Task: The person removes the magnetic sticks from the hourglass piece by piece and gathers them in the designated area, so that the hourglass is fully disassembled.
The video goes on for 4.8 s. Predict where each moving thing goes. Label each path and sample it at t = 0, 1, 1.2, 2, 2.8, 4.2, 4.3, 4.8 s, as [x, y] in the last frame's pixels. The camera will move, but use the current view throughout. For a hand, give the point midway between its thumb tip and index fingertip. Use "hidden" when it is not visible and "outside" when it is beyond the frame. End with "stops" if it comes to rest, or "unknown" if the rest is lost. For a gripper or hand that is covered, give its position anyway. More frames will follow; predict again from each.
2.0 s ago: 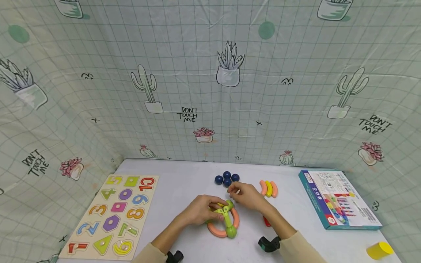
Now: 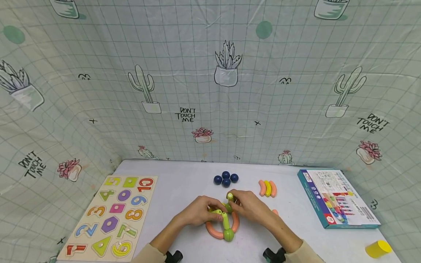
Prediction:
light green straight magnetic stick: [230, 198] [273, 195] [280, 209] [282, 218] stops
right hand: [230, 201] [270, 195] [277, 203] [279, 210] [268, 207] [228, 224] [228, 224] [232, 218]

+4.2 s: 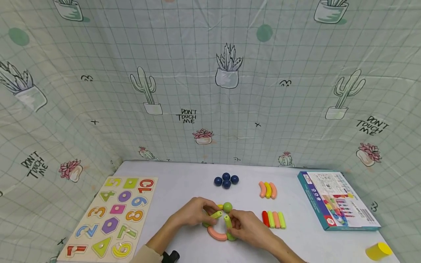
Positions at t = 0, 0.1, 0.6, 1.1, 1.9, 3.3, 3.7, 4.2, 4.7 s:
light green straight magnetic stick: [228, 223] [228, 224] [232, 217] [281, 209] [288, 220] stops
right hand: [228, 225] [228, 225] [232, 219] [278, 207] [284, 216] [271, 204] [232, 211] [216, 214] [212, 214]

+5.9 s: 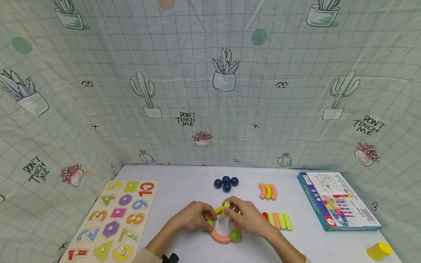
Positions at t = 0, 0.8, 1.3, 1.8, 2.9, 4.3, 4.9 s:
light green straight magnetic stick: [226, 210] [293, 217] [293, 221] stops
green magnetic ball: [227, 209] [227, 209] [227, 209] [227, 209] [227, 209] [219, 218] [214, 216]
yellow curved magnetic stick: [218, 210] [218, 210] [218, 210] [218, 210] [217, 212] [207, 230] [204, 229]
green magnetic ball: [210, 224] [210, 224] [210, 224] [210, 224] [210, 224] [209, 245] [208, 245]
pink curved magnetic stick: [219, 238] [219, 238] [219, 238] [219, 238] [219, 238] [223, 253] [222, 253]
left hand: [216, 223] [216, 222] [216, 222] [216, 222] [221, 212] [221, 218] [216, 217]
right hand: [225, 207] [289, 209] [288, 213] [289, 213] [248, 210] [227, 219] [230, 223]

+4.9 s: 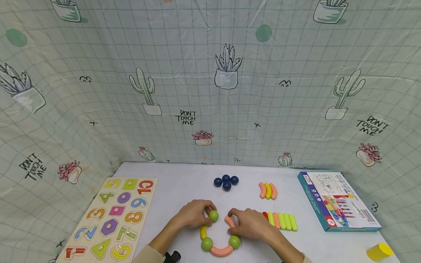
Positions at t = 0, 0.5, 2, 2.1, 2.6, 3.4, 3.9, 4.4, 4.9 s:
pink curved magnetic stick: [232, 223] [230, 224] [279, 187] [278, 188] [278, 191] stops
green magnetic ball: [214, 216] [214, 216] [213, 216] [214, 216] [214, 216] [216, 215] [217, 216] [221, 216] [225, 208]
pink curved magnetic stick: [222, 252] [221, 252] [221, 252] [221, 252] [221, 252] [221, 252] [221, 252] [217, 253] [213, 254]
green magnetic ball: [235, 242] [235, 242] [235, 242] [235, 242] [235, 242] [235, 243] [235, 245] [233, 249] [230, 252]
right hand: [229, 223] [229, 224] [279, 187] [280, 188] [281, 189] [259, 193] [229, 208] [220, 216] [224, 207]

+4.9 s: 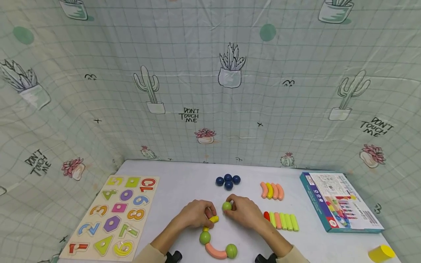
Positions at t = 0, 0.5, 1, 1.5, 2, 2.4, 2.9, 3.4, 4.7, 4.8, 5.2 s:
green magnetic ball: [227, 207] [227, 202] [224, 195] [223, 191] stops
yellow curved magnetic stick: [210, 222] [210, 222] [210, 221] [210, 221] [217, 219] [222, 218] [224, 218] [225, 217] [248, 197] [255, 195] [274, 190]
green magnetic ball: [205, 237] [205, 238] [204, 236] [203, 234] [206, 229] [212, 219] stops
pink curved magnetic stick: [214, 253] [214, 252] [212, 252] [209, 252] [209, 247] [208, 238] stops
green magnetic ball: [232, 251] [231, 251] [228, 253] [226, 253] [224, 254] [219, 250] [214, 251] stops
right hand: [226, 206] [227, 199] [227, 193] [226, 190] [220, 216] [225, 217] [222, 217] [221, 218] [245, 195] [252, 191] [272, 185]

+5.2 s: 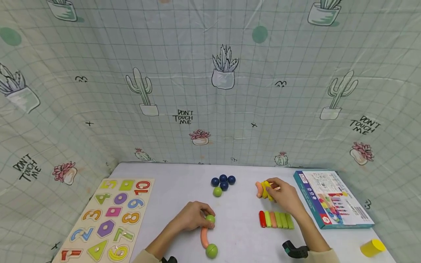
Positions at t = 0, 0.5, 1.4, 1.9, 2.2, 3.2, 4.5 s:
yellow curved magnetic stick: [268, 189] [280, 190] stops
green magnetic ball: [212, 251] [212, 251] [221, 245] [219, 247] [213, 250] [215, 251] [217, 250]
right hand: [266, 184] [280, 185] [278, 185] [233, 200] [218, 214] [216, 219] [216, 218]

